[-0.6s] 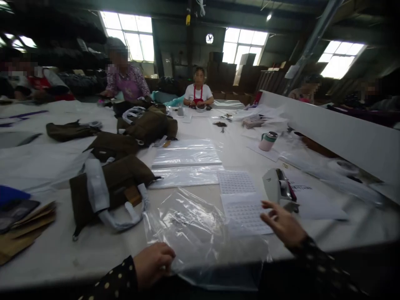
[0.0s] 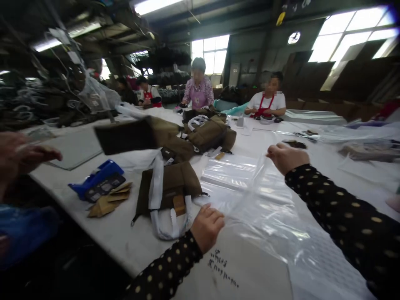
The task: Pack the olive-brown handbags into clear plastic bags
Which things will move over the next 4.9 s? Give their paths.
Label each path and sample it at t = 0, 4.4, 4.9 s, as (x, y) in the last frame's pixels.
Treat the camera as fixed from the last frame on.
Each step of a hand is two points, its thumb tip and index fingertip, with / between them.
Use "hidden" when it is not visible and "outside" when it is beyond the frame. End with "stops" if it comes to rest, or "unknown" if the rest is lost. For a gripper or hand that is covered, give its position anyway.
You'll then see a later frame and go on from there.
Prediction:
olive-brown handbag: (169, 187) (220, 280) (223, 281)
clear plastic bag: (266, 208) (261, 184) (261, 184)
right hand: (267, 156)/(270, 155) outside/(250, 298) (252, 294)/(250, 265)

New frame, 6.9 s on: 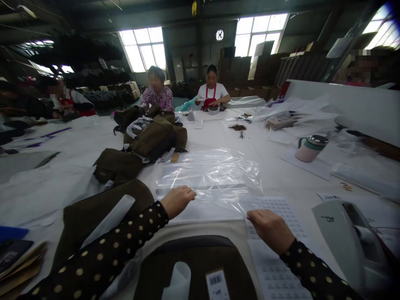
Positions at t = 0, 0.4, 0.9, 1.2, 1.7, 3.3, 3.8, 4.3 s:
clear plastic bag: (211, 183) (207, 193) (202, 191) (202, 190) (197, 192) hidden (322, 160) (238, 177)
left hand: (192, 199)/(193, 200) (177, 221)/(171, 221) (199, 232)/(192, 218) (168, 209)/(168, 212) (145, 206)/(145, 208) unknown
right hand: (252, 219)/(249, 218) (251, 224)/(255, 228) (213, 225)/(211, 220) (247, 221)/(237, 201) (243, 203)/(240, 206) unknown

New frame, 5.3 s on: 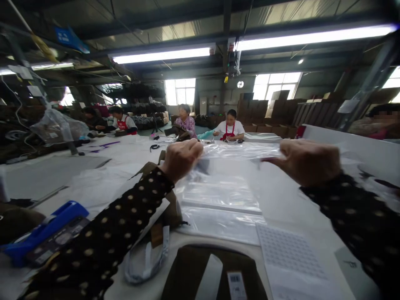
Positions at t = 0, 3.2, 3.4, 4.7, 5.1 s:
olive-brown handbag: (216, 273) (216, 273) (216, 279) outside outside
clear plastic bag: (231, 158) (218, 297) (216, 283) (216, 291) (216, 292)
left hand: (202, 156)/(196, 162) outside/(155, 294) outside outside outside

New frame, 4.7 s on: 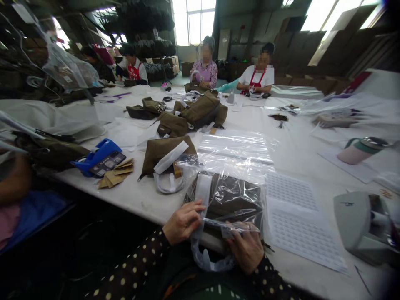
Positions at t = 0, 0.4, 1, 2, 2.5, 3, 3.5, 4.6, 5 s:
olive-brown handbag: (226, 207) (226, 207) (218, 203) (230, 232) (245, 211) (252, 182) (238, 196) (237, 189) (232, 175)
clear plastic bag: (226, 198) (226, 198) (219, 193) (230, 224) (254, 208) (260, 166) (244, 177) (236, 172) (235, 155)
left hand: (200, 221)/(204, 223) (197, 224)/(200, 227) (181, 215)/(187, 215) (184, 260)/(183, 274) (157, 195)/(149, 192) (153, 112)/(172, 114) (169, 133)/(180, 137) (166, 114)/(194, 112) (179, 82)/(191, 84)
right hand: (232, 233)/(229, 220) (235, 232)/(237, 221) (245, 215)/(244, 204) unknown

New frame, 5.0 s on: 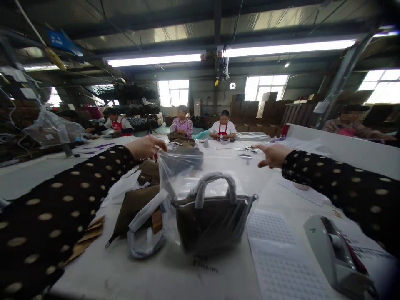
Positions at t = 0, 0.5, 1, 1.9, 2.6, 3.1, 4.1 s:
olive-brown handbag: (212, 221) (209, 204) (211, 221) stops
clear plastic bag: (211, 200) (208, 209) (218, 235) stops
white sheet of stickers: (278, 268) (278, 268) (278, 268) (278, 268) (298, 274) (297, 274) (293, 271)
left hand: (159, 151)/(168, 151) (149, 208)/(170, 205) (173, 298)/(185, 270) (270, 245)/(270, 242) (311, 262)/(309, 254) (313, 261)/(315, 252) (309, 252)/(310, 245)
right hand: (258, 164)/(256, 153) (278, 274)/(277, 247) outside/(270, 291) (316, 294)/(314, 281) (337, 275)/(332, 270) (328, 269)/(324, 269) (329, 273)/(326, 271)

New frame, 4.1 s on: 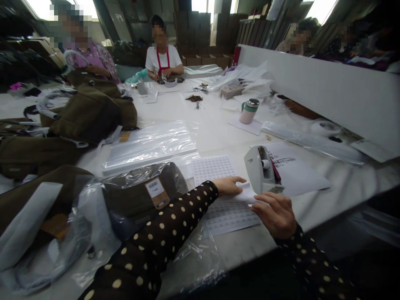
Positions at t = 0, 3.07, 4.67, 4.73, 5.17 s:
olive-brown handbag: (138, 200) (108, 263) (129, 200) (134, 202) (133, 207)
clear plastic bag: (144, 225) (104, 230) (142, 222) (149, 228) (153, 230)
white sheet of stickers: (230, 210) outside stops
left hand: (244, 191)/(245, 182) outside (44, 288)/(65, 283) (63, 299)/(80, 291) outside
right hand: (257, 206)/(255, 206) (185, 175)/(189, 175) unknown

